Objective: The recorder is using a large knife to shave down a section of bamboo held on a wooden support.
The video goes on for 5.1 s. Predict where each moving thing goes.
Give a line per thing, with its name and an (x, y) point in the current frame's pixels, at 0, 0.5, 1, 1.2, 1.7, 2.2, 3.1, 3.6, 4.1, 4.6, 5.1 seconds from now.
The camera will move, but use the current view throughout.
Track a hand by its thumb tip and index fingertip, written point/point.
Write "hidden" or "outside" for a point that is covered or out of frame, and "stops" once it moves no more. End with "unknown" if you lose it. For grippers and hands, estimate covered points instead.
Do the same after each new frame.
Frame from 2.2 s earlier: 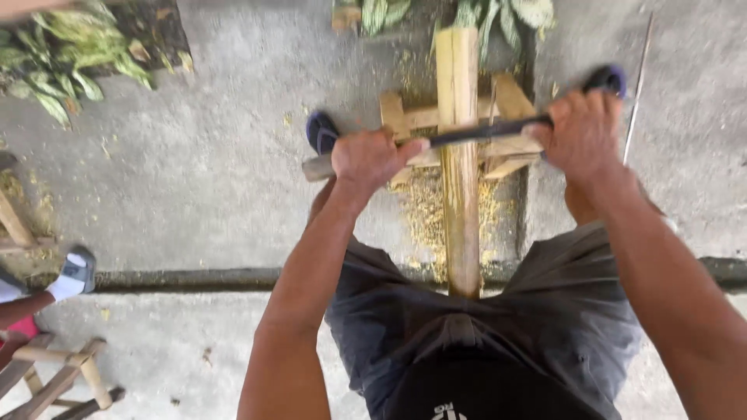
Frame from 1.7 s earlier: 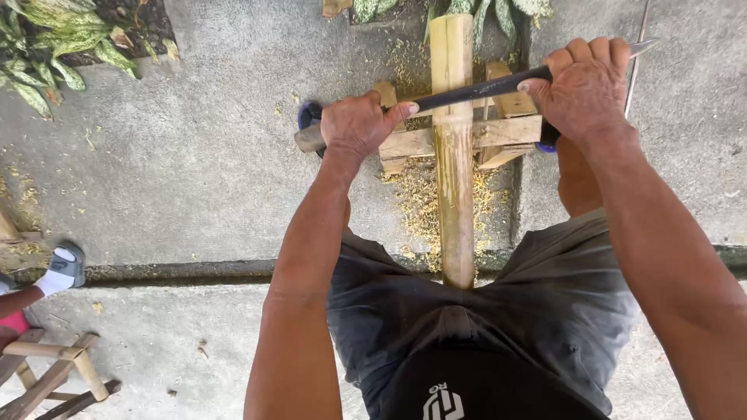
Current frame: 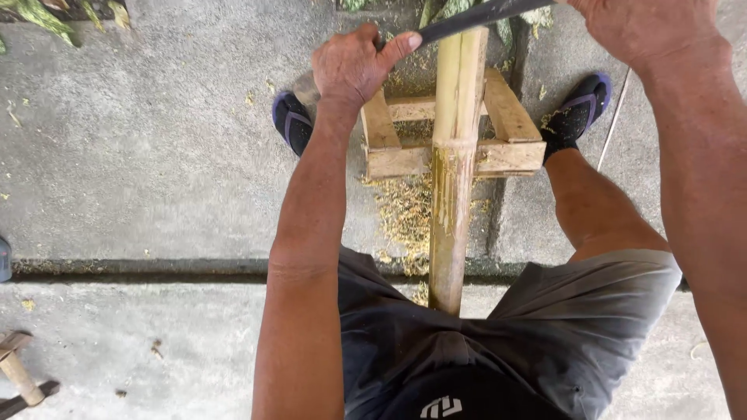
left hand: (415, 44)/(374, 58) (417, 97)/(374, 99) (430, 60)/(382, 58) (425, 58)/(379, 64) (431, 62)/(381, 69) (420, 61)/(376, 77) (410, 103)/(375, 113) (414, 94)/(370, 98) (416, 109)/(378, 114) (418, 108)/(380, 112) (420, 101)/(381, 105)

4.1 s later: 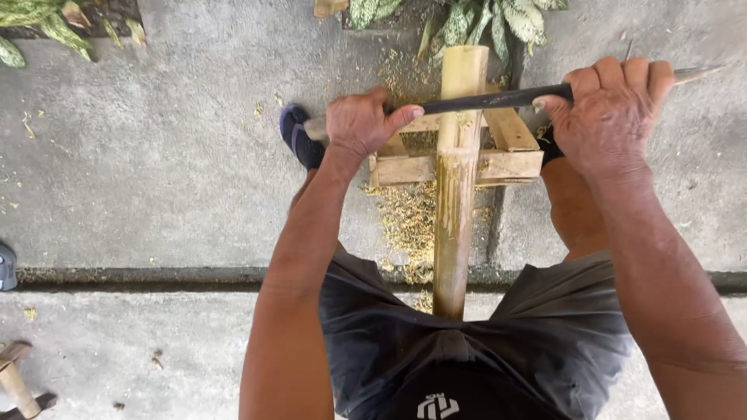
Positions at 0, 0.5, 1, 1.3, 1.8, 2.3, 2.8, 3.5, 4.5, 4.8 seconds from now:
left hand: (415, 115)/(379, 121) (417, 114)/(380, 119) (419, 107)/(382, 112) (417, 124)/(379, 123) (417, 143)/(379, 133) (424, 114)/(383, 119) (422, 129)/(380, 123) (422, 126)/(382, 119) (420, 120)/(376, 115) (417, 124)/(381, 116)
right hand: (551, 112)/(583, 96) (545, 107)/(578, 110) (556, 99)/(584, 89) (549, 123)/(579, 122) (531, 153)/(566, 153) (556, 96)/(594, 97) (544, 128)/(572, 124) (558, 139)/(572, 139) (544, 134)/(569, 126) (548, 157)/(569, 154)

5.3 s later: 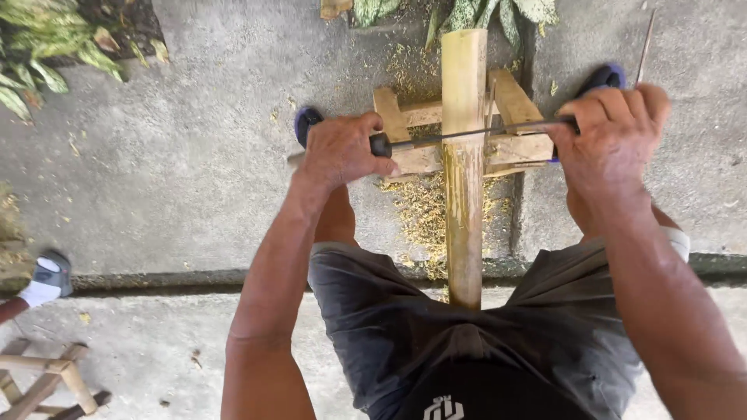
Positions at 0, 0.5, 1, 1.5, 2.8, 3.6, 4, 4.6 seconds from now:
left hand: (396, 174)/(379, 133) (394, 121)/(381, 108) (390, 100)/(376, 87) (395, 67)/(380, 53) (408, 76)/(391, 81) (410, 71)/(392, 76) (393, 80)/(388, 84) (400, 69)/(383, 67)
right hand: (552, 122)/(572, 120) (565, 76)/(579, 47) (570, 57)/(587, 45) (604, 28)/(605, 24) (556, 53)/(565, 58) (569, 31)/(575, 35) (570, 32)/(583, 38) (605, 7)/(607, 1)

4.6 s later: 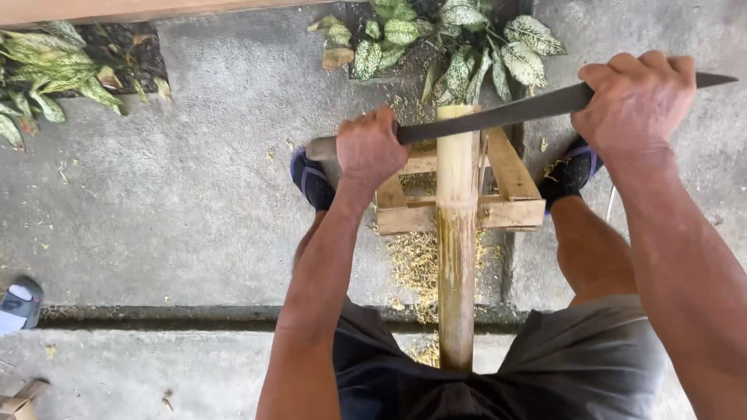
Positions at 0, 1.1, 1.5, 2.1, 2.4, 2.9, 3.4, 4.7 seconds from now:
left hand: (404, 135)/(387, 132) (403, 274)/(382, 266) (433, 354)/(425, 350) outside/(459, 417) outside/(467, 416) (445, 373)/(442, 383) (395, 234)/(383, 232) (413, 168)/(390, 174)
right hand: (595, 90)/(598, 86) (470, 121)/(507, 103) (482, 175)/(470, 146) (473, 327)/(455, 302) (498, 346)/(491, 340) (486, 370)/(501, 357) (530, 181)/(558, 152) (533, 148)/(575, 127)

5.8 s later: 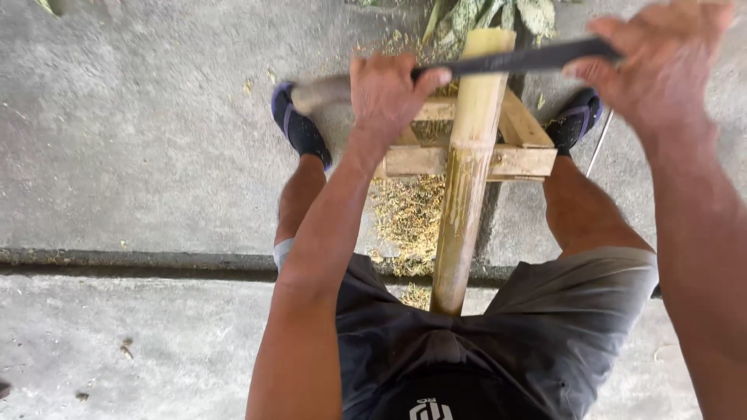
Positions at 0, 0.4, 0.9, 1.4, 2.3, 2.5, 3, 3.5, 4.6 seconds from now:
left hand: (447, 76)/(410, 84) (459, 51)/(414, 56) (449, 63)/(412, 69) (453, 56)/(415, 58) (405, 65)/(380, 73) (405, 76)/(381, 80) (444, 50)/(419, 58) (458, 45)/(427, 58) (345, 303)/(344, 319)
right hand: (588, 86)/(607, 50) (597, 62)/(609, 43) (594, 65)/(612, 36) (588, 63)/(612, 41) (526, 47)/(544, 17) (523, 55)/(541, 26) (581, 27)/outside unknown

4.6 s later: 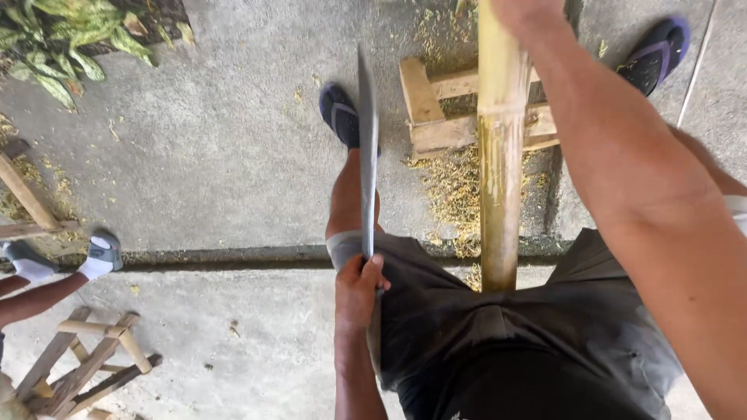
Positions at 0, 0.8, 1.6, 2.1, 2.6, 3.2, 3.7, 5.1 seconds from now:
left hand: (376, 256)/(378, 273) (388, 244)/(388, 254) (467, 350)/(454, 309) (449, 326)/(434, 304) (451, 304)/(439, 281) (464, 283)/(450, 263) (456, 276)/(449, 259) (468, 266)/(460, 249)
right hand: outside/(485, 11) (474, 240)/(471, 207) (456, 210)/(455, 214) (461, 250)/(458, 244) (526, 179)/(519, 150) (518, 224)/(526, 203) (510, 224)/(512, 215) (495, 118)/(547, 70)

